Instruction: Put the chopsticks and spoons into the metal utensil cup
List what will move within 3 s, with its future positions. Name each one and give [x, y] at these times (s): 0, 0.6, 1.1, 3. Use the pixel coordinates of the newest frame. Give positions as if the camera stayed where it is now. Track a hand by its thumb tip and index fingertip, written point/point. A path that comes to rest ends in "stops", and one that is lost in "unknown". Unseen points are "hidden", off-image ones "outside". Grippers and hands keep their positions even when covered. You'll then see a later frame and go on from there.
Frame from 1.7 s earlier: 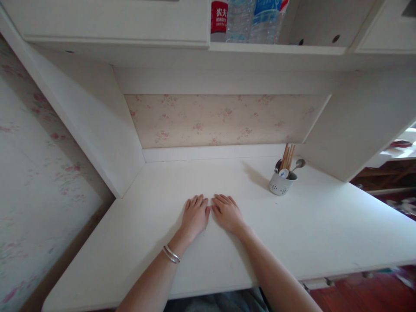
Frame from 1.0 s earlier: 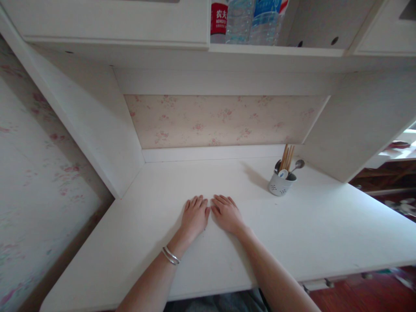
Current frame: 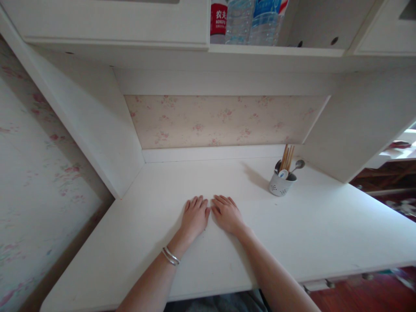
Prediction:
perforated metal utensil cup: [281, 183] [281, 183] [281, 183] [258, 186]
long-handled metal spoon: [295, 169] [295, 169] [295, 169] [264, 167]
white ceramic spoon: [283, 175] [283, 175] [283, 175] [258, 175]
short metal soup spoon: [278, 167] [278, 167] [278, 167] [251, 170]
right hand: [214, 207]/[211, 200] [214, 207]/[211, 200] [214, 207]/[211, 200] [252, 187]/[261, 178]

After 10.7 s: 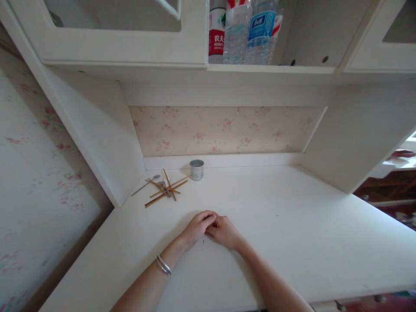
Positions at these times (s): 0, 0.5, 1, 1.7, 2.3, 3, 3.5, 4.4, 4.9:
left hand: [216, 218]/[220, 219] [216, 218]/[220, 218] [216, 217]/[220, 218] [215, 218]/[220, 217] [216, 218]/[220, 218] [216, 218]/[220, 218] [216, 218]/[220, 218] [209, 209]/[212, 210] [173, 179]/[167, 174]

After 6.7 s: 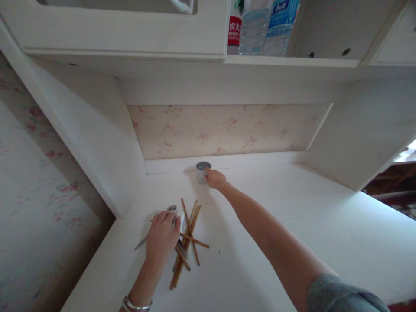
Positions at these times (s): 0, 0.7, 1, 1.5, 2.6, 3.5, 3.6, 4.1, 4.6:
perforated metal utensil cup: [203, 172] [226, 218] stops
wooden chopstick: [194, 240] [196, 242] [196, 242] [188, 236] [244, 173] [225, 188] stops
wooden chopstick: [178, 252] [182, 253] [182, 253] [182, 253] [182, 253] [180, 246] [180, 245] [178, 239] [220, 201]
long-handled metal spoon: [153, 229] [183, 249] stops
short metal soup spoon: [179, 245] [202, 269] stops
left hand: [178, 218]/[178, 219] [187, 219]/[184, 229] [182, 216]/[182, 221] [175, 213]/[176, 217] [172, 224]/[168, 234] [172, 222]/[170, 231] [172, 222]/[170, 231] [168, 217]/[167, 228] [188, 185]/[189, 190]
right hand: [205, 175]/[206, 172] [235, 223]/[231, 219] [236, 231]/[232, 219] [196, 246]/[194, 242] [242, 181]/[237, 183] [227, 198]/[225, 199] [226, 198]/[224, 198] [227, 198]/[226, 193] [246, 203]/[239, 198]

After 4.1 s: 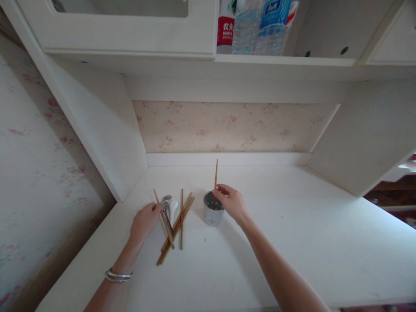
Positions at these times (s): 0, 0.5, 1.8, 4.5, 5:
wooden chopstick: [164, 219] [194, 184] [221, 183] [215, 188] [216, 188]
wooden chopstick: [182, 218] [182, 218] [182, 218] [234, 175] [221, 186]
left hand: [161, 203]/[160, 213] [176, 173]/[179, 179] [214, 183]/[215, 187] [227, 219]/[217, 198] [227, 219]/[217, 197]
right hand: [215, 190]/[215, 186] [233, 196]/[228, 192] [229, 199]/[222, 195] [235, 173]/[230, 175] [222, 191]/[217, 193]

